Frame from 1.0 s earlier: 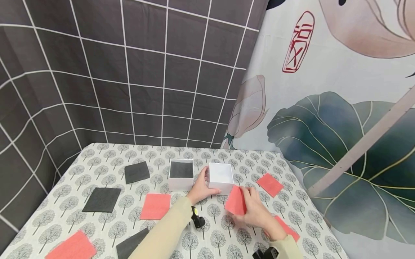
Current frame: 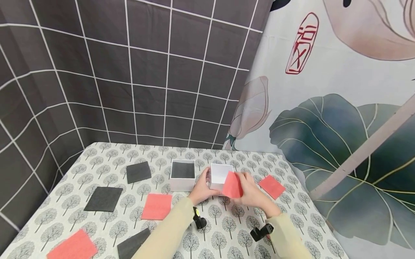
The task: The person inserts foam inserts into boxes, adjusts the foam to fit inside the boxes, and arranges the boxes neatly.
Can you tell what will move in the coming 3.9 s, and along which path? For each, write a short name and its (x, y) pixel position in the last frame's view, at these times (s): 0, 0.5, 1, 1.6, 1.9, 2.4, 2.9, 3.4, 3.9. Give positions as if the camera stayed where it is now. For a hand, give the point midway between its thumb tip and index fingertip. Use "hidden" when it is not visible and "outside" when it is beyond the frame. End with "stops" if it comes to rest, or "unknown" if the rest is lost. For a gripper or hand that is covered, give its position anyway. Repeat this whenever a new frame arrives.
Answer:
red foam square: (233, 186) (230, 177) (227, 172) (223, 172) stops
right hand: (237, 187) (233, 178) (230, 174) (226, 173) (225, 173) (223, 175) (222, 176) (232, 170) (233, 173)

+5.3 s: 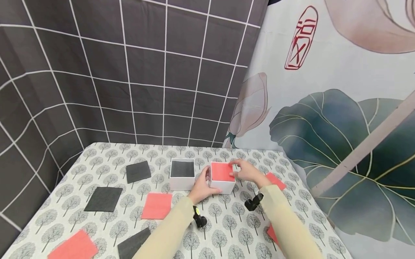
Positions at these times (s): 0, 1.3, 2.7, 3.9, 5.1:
right hand: (231, 170) (215, 171) (223, 169) (241, 182) (267, 209)

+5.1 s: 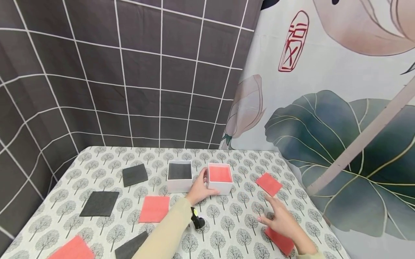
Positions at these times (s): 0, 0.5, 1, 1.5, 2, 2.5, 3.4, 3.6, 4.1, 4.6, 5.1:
red foam square: (280, 240) (280, 240) (279, 234) (281, 233) (281, 234) (281, 234) (275, 220) (273, 218) (266, 210) (258, 201) (256, 195)
right hand: (264, 208) (274, 225) (280, 237) (290, 241) (289, 241) (289, 240) (281, 226) (280, 224) (274, 215) (269, 208) (265, 201)

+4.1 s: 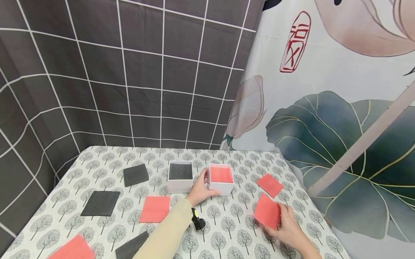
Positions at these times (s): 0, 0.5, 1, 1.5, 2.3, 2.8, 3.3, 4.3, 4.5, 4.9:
red foam square: (267, 212) (262, 203) (258, 196) (254, 189) (244, 182) (239, 178) (231, 172) (224, 171) stops
right hand: (274, 216) (270, 209) (266, 202) (261, 195) (252, 186) (246, 182) (239, 175) (231, 171) stops

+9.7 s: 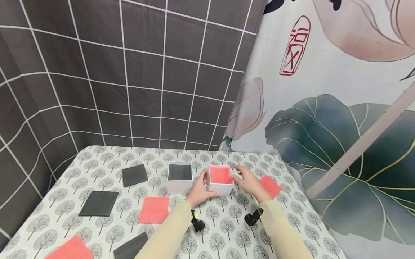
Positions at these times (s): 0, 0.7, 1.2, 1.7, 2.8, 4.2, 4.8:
right hand: (234, 171) (245, 172) (253, 175) (257, 177) (270, 182) (272, 190) (271, 192)

